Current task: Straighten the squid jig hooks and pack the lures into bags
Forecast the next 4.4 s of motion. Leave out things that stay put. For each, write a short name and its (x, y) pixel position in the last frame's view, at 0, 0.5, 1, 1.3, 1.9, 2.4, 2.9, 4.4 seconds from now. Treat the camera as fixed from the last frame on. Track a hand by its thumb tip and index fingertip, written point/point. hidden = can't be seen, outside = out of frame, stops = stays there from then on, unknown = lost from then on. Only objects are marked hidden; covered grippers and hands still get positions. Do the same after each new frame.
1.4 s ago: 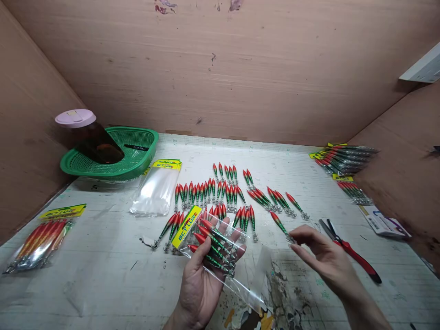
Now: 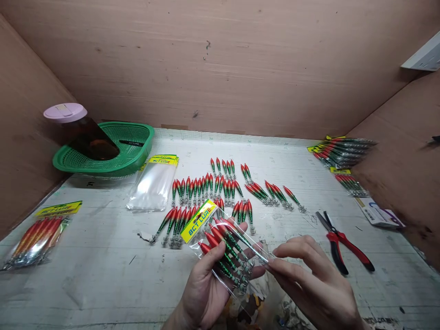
clear lure bag with yellow header: (221, 247) (262, 251) (277, 243) (278, 239) stops
red and green squid jig: (229, 242) (268, 250) (284, 241) stops
red and green squid jig: (241, 238) (276, 246) (289, 243) stops
left hand: (224, 239)/(236, 221) (263, 232)/(283, 247) (275, 251)/(280, 259) (275, 281)/(281, 277) (268, 263)/(275, 277) (266, 264)/(273, 276) (262, 264)/(262, 273) (265, 268)/(270, 276)
right hand: (280, 265)/(268, 268) (304, 288)/(296, 289) (278, 266)/(281, 276) (277, 255)/(280, 270) (271, 277)/(264, 275) (283, 278)/(283, 290) (266, 272)/(262, 280) (300, 285)/(287, 279)

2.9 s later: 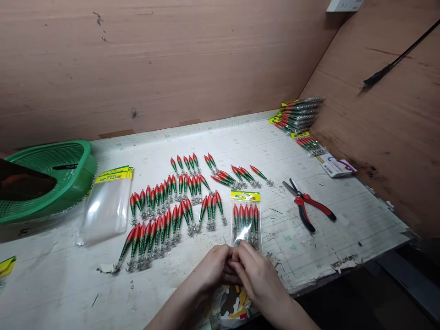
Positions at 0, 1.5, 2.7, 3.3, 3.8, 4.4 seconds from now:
left hand: (235, 253)/(236, 262) (237, 256)/(245, 261) (236, 253)/(246, 239) (230, 255)/(244, 248) (233, 253)/(239, 258) (234, 237)/(236, 247)
right hand: (238, 260)/(236, 268) (272, 260)/(259, 259) (260, 252)/(258, 247) (271, 255)/(259, 251) (273, 259)/(263, 259) (267, 240)/(264, 248)

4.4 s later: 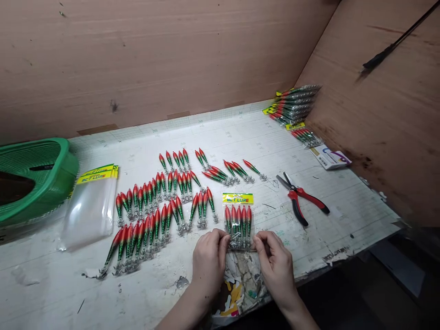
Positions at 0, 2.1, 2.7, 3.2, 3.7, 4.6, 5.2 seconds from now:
clear lure bag with yellow header: (90, 206) (85, 208) (49, 218) outside (105, 236) (125, 249) (123, 258)
red and green squid jig: (211, 202) (211, 202) (212, 202) (223, 207) (167, 267) (176, 232) (166, 246)
left hand: (225, 236)/(227, 245) (72, 219)/(62, 223) (19, 236)/(27, 238) (12, 246)/(15, 248) (138, 261)/(143, 234) (136, 255)/(173, 223) (135, 245)/(173, 219)
right hand: (258, 238)/(256, 246) (252, 181)/(254, 172) (220, 222)/(208, 216) (223, 235)/(221, 228) (186, 303)/(163, 315) (186, 274)/(170, 267) (192, 262)/(165, 255)

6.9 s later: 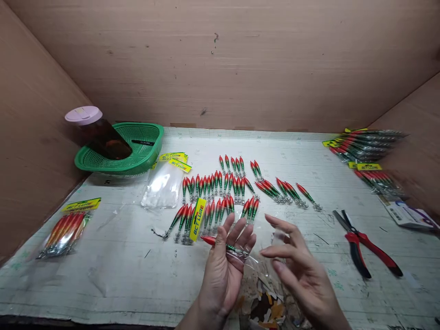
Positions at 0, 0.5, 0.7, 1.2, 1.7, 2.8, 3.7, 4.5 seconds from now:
clear lure bag with yellow header: (223, 235) (220, 237) (219, 233) (222, 230) (212, 233) (211, 231) (204, 232) (216, 234)
red and green squid jig: (220, 245) (212, 247) (211, 244) (219, 245) (207, 242) (208, 241) (199, 241) (209, 244)
red and green squid jig: (306, 194) (306, 194) (316, 197) (242, 241) (211, 233) (212, 231) (202, 234) (214, 237)
red and green squid jig: (254, 210) (254, 210) (254, 210) (254, 210) (254, 210) (246, 242) (206, 228) (219, 232)
red and green squid jig: (250, 208) (250, 208) (250, 208) (250, 208) (250, 208) (250, 208) (249, 208) (236, 238)
left hand: (220, 226)/(230, 217) (217, 231)/(226, 221) (217, 226)/(227, 217) (223, 227)/(234, 218) (212, 225)/(220, 215) (218, 225)/(225, 218) (206, 225)/(210, 214) (224, 230)/(227, 220)
right hand: (276, 259)/(265, 257) (309, 195)/(313, 201) (323, 211)/(322, 214) (265, 250)/(251, 236) (272, 247)/(262, 240) (278, 267)/(258, 262) (250, 228)/(244, 223) (275, 264)/(261, 257)

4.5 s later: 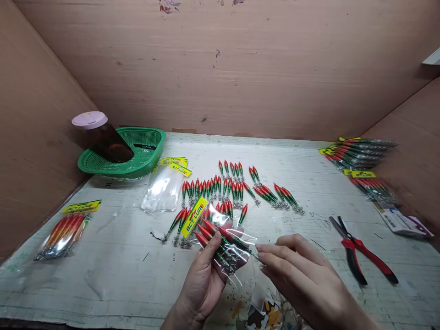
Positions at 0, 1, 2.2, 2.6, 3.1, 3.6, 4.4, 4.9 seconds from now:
clear lure bag with yellow header: (215, 237) (215, 239) (206, 238) (208, 238) (211, 234) (213, 236) (211, 239) (194, 231)
red and green squid jig: (208, 247) (208, 248) (198, 247) (200, 246) (203, 244) (205, 246) (205, 249) (188, 242)
red and green squid jig: (213, 240) (212, 241) (203, 239) (204, 238) (207, 236) (210, 239) (208, 242) (191, 235)
red and green squid jig: (218, 235) (216, 235) (207, 233) (208, 232) (211, 230) (216, 233) (212, 234) (194, 227)
red and green squid jig: (235, 240) (224, 232) (213, 229) (216, 228) (219, 227) (225, 230) (218, 229) (197, 222)
red and green squid jig: (243, 214) (243, 214) (243, 214) (246, 216) (256, 222) (256, 222) (256, 222) (259, 223)
left hand: (223, 233)/(226, 223) (217, 231)/(224, 222) (208, 229)/(214, 221) (209, 229)/(216, 219) (214, 227)/(218, 218) (217, 230)/(220, 223) (214, 230)/(216, 220) (197, 226)/(199, 212)
right hand: (272, 266)/(258, 258) (260, 249)/(254, 255) (256, 228)/(251, 222) (247, 234)/(242, 230) (263, 239)/(261, 237) (252, 246)/(245, 242) (278, 236)/(271, 227) (248, 238)/(247, 237)

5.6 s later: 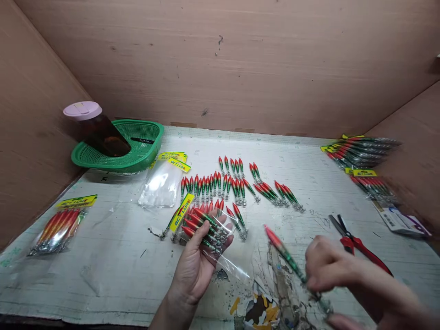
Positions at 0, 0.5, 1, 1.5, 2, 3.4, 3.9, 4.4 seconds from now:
clear lure bag with yellow header: (204, 228) (214, 234) (218, 237) (226, 241) (270, 244) (268, 237) stops
red and green squid jig: (198, 238) (206, 246) (209, 247) (217, 252) (262, 243) (259, 237) stops
red and green squid jig: (201, 232) (211, 238) (214, 241) (222, 247) (266, 244) (264, 238) stops
red and green squid jig: (204, 225) (215, 232) (220, 236) (229, 241) (271, 244) (269, 239) stops
red and green squid jig: (209, 219) (220, 227) (225, 230) (235, 237) (277, 244) stops
red and green squid jig: (286, 254) (240, 236) (240, 235) (247, 236) (283, 244) stops
left hand: (209, 222)/(213, 212) (222, 230)/(222, 220) (227, 233)/(230, 228) (242, 241)/(243, 236) (286, 254)/(282, 252) (250, 262)/(256, 265) (257, 273)/(263, 277) (254, 258)/(258, 267)
right hand: (320, 308)/(311, 290) (277, 263)/(260, 263) (280, 268)/(264, 267) (275, 260)/(270, 268) (294, 276)/(292, 288) (376, 317)/(373, 302) (303, 295)/(288, 286) (297, 270)/(290, 274)

